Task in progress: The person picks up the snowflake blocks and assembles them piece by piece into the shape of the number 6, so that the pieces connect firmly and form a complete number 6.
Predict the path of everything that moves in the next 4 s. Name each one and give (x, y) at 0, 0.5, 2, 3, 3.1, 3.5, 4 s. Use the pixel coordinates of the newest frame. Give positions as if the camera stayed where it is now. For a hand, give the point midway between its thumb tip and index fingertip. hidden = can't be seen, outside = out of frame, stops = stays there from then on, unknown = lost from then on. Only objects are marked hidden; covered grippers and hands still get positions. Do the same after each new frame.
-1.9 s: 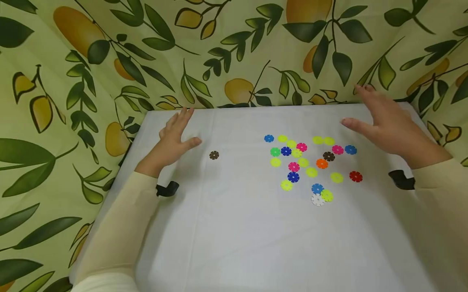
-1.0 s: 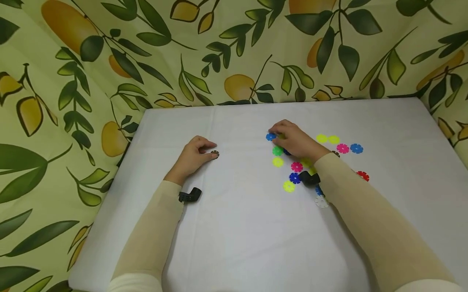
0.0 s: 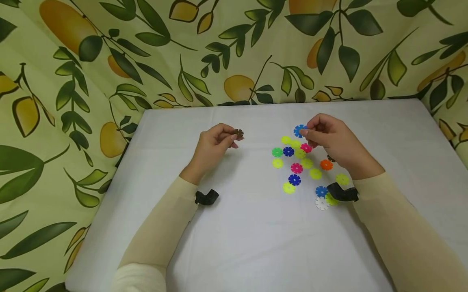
brown snowflake block: (238, 134) (262, 146) (255, 144) (259, 152) (260, 153) (263, 156) (263, 158)
light blue snowflake block: (300, 131) (286, 146) (265, 145) (265, 148) (266, 149) (269, 152) (270, 155)
neon yellow snowflake block: (278, 163) (278, 163) (278, 163) (288, 152) (286, 150) (280, 152) (279, 153)
left hand: (239, 136) (263, 149) (255, 141) (260, 151) (261, 152) (265, 155) (266, 157)
right hand: (307, 131) (291, 147) (281, 161) (293, 150) (292, 150) (287, 151) (286, 153)

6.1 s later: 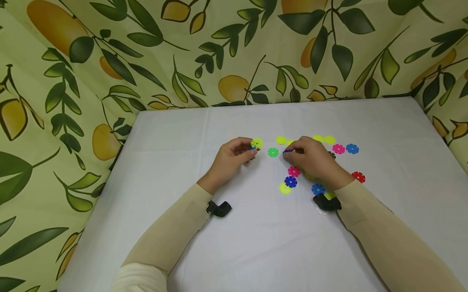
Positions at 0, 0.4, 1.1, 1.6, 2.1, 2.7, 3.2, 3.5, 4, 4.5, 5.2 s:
light blue snowflake block: (254, 148) (255, 160) (259, 160) (261, 160) (259, 161) (263, 163) (253, 157) (255, 163) (258, 168) hidden hidden
neon yellow snowflake block: (257, 144) (259, 150) (263, 152) (266, 153) (264, 155) (263, 154) (250, 149) (254, 154) stops
dark blue snowflake block: (288, 151) (280, 146) (274, 152) (275, 150) (272, 154) (270, 151) (253, 141) (257, 146) (260, 153) (265, 154) (266, 157)
pink snowflake block: (294, 171) (294, 171) (294, 171) (294, 171) (294, 171) (294, 171) (294, 171) (292, 172) (290, 158) (280, 152) (276, 153)
left hand: (258, 149) (261, 152) (265, 153) (266, 155) (265, 155) (264, 156) (254, 143) (259, 149) (266, 154) (270, 157) (270, 158)
right hand: (288, 156) (284, 150) (280, 153) (280, 153) (277, 157) (280, 151) (292, 168) (296, 173) (294, 162) (286, 154) (281, 158)

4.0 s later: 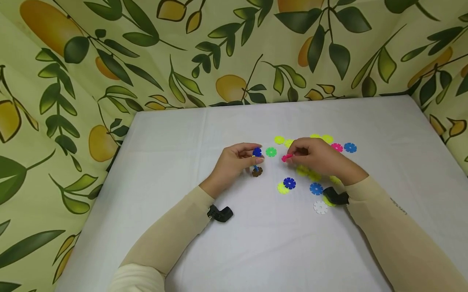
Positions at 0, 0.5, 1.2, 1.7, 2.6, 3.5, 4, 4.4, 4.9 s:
brown snowflake block: (256, 171) (251, 171) (251, 171) (250, 172) (242, 170) (246, 172) (254, 173) (255, 168) (255, 172)
light blue snowflake block: (256, 168) hidden hidden hidden (241, 165) (245, 167) (252, 169) stops
neon yellow snowflake block: (252, 155) (253, 156) (253, 157) (253, 156) (241, 158) (245, 160) (251, 165) stops
dark blue snowflake block: (257, 152) (263, 154) (264, 156) (262, 154) (247, 151) (249, 153) (256, 159) stops
pink snowflake block: (287, 157) (278, 152) (273, 153) (269, 152) (254, 144) (255, 145) (262, 150) stops
neon yellow snowflake block: hidden hidden hidden hidden hidden (292, 146) (276, 147) (274, 148) (272, 150)
left hand: (264, 154) (268, 157) (268, 158) (268, 154) (253, 145) (256, 145) (262, 151) (264, 154) (263, 155)
right hand: (292, 161) (284, 154) (279, 158) (277, 154) (304, 156) (296, 150) (282, 151) stops

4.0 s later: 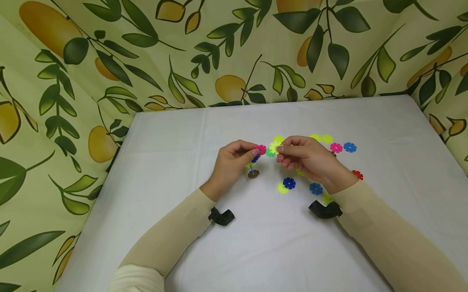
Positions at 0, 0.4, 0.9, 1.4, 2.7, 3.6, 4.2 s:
brown snowflake block: (254, 174) (254, 169) (254, 173) (254, 176) (244, 176) stops
light blue snowflake block: (252, 170) (252, 170) (252, 170) (253, 171) (242, 170) stops
pink snowflake block: (261, 150) (263, 150) (262, 151) (261, 151) (246, 145) (250, 149) (250, 153)
neon yellow snowflake block: (276, 147) (273, 148) (272, 150) (269, 150) (254, 145) (261, 150) (261, 156)
green snowflake block: (271, 152) (271, 152) hidden hidden (279, 159) (272, 151) (269, 156)
right hand: (281, 151) (281, 151) (279, 154) (275, 154) (281, 161) (278, 155) (276, 160)

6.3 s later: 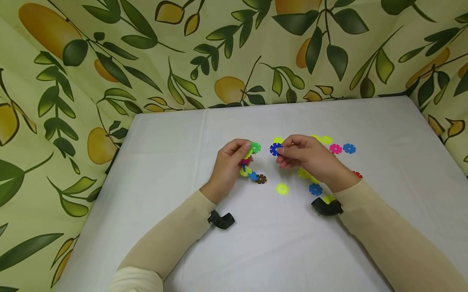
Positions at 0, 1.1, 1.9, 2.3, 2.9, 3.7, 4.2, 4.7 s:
brown snowflake block: (261, 179) (262, 174) (262, 179) (259, 173) (259, 171) (269, 182) (268, 188) (269, 184)
light blue snowflake block: (253, 176) (254, 174) (254, 178) (251, 173) (251, 171) (260, 181) stops
neon yellow snowflake block: (245, 172) (248, 171) (246, 176) (243, 172) (242, 170) (251, 178) (251, 183) (252, 182)
dark blue snowflake block: (243, 167) hidden (242, 169) (238, 167) (237, 165) (247, 175) stops
pink snowflake block: (246, 161) hidden (239, 163) (235, 160) (235, 160) hidden hidden (245, 170)
green snowflake block: (254, 148) (262, 153) (247, 149) (234, 142) (233, 143) (249, 155) (251, 157) (243, 153)
dark blue snowflake block: (276, 149) (271, 154) (254, 145) (242, 138) (241, 139) (260, 152) (262, 157) (252, 151)
neon yellow snowflake block: (282, 189) (282, 189) (282, 189) (282, 189) (284, 181) (273, 150) (270, 156) (260, 147)
left hand: (254, 145) (261, 154) (250, 142) (245, 141) (244, 140) (264, 155) (265, 159) (257, 151)
right hand: (283, 152) (278, 156) (275, 164) (281, 185) (286, 184) (280, 152) (277, 158) (295, 137)

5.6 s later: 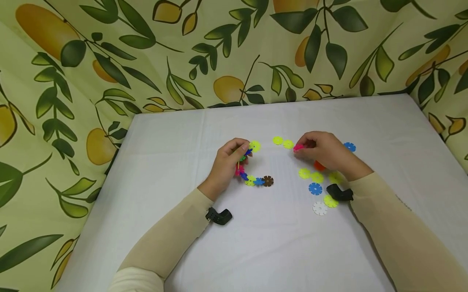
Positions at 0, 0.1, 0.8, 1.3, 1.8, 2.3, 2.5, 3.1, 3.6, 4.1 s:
light blue snowflake block: (259, 182) (260, 182) (263, 183) (262, 183) (263, 182) (263, 182) (262, 182) (261, 184) (264, 187) (266, 191)
neon yellow snowflake block: (250, 181) (251, 182) (254, 183) (254, 181) (255, 180) (255, 181) (254, 182) (253, 186) (255, 190) (258, 193)
dark blue snowflake block: (244, 176) (245, 177) (248, 179) (248, 179) (248, 178) (248, 179) (248, 178) (245, 184) (247, 187) (250, 190)
pink snowflake block: (241, 170) (241, 171) (244, 173) (245, 173) (245, 173) (245, 173) (244, 172) (238, 180) (240, 182) (242, 186)
neon yellow snowflake block: (238, 165) (239, 165) hidden hidden hidden hidden hidden (238, 174) (238, 177) (240, 179)
green snowflake block: (243, 158) (243, 159) hidden hidden hidden hidden (240, 156) (240, 163) (240, 169) (241, 173)
neon yellow snowflake block: (254, 147) (256, 148) (260, 150) (262, 152) (262, 154) (261, 153) (258, 150) (243, 149) (245, 151) (246, 153)
pink snowflake block: (298, 148) (295, 145) (274, 151) (273, 154) (272, 158) (269, 156) (268, 151) (255, 149) (257, 152) (258, 153)
neon yellow snowflake block: (314, 138) (314, 138) (314, 138) (314, 138) (314, 138) (314, 138) (314, 138) (314, 138) (313, 142) (283, 145)
left hand: (253, 147) (253, 147) (257, 150) (258, 152) (259, 153) (260, 153) (258, 152) (258, 150) (259, 153) (260, 154)
right hand: (299, 151) (296, 151) (278, 151) (277, 154) (276, 156) (274, 154) (278, 148) (315, 136) (316, 139) (289, 150)

